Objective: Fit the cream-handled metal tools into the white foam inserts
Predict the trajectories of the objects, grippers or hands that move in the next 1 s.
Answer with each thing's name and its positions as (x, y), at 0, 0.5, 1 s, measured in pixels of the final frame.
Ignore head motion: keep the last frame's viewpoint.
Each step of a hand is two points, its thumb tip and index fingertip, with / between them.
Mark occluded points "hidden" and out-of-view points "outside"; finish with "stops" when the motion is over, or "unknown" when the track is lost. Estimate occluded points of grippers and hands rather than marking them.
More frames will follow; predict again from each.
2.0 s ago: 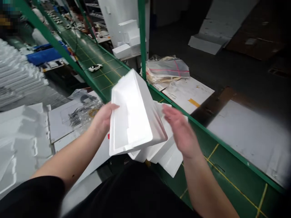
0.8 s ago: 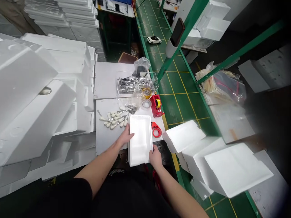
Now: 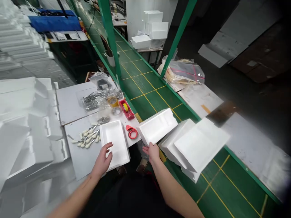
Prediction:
white foam tray: (157, 127) (107, 148) (111, 144)
left hand: (111, 151)/(112, 145) (99, 152)/(97, 144) (91, 146)/(87, 142)
right hand: (148, 142)/(147, 142) (130, 160)/(132, 156) (217, 158)/(216, 158)

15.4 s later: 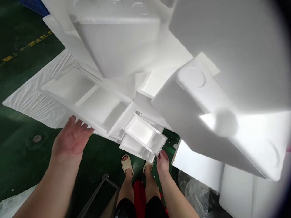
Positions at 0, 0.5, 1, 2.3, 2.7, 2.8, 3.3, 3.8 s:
nested white foam inserts: (144, 134) (151, 133) stops
nested white foam trays: hidden hidden hidden outside (141, 166) (140, 163) (143, 151) (151, 135)
left hand: (76, 115)/(81, 111) (84, 133)/(88, 129) unknown
right hand: (161, 151)/(162, 149) (157, 163)/(161, 157) outside unknown

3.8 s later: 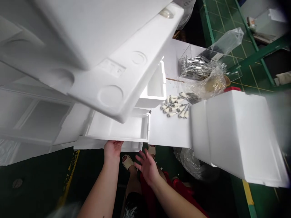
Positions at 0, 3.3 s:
stack of white foam trays: (250, 136) (111, 138)
left hand: (118, 137)/(115, 132) (88, 173)/(76, 155)

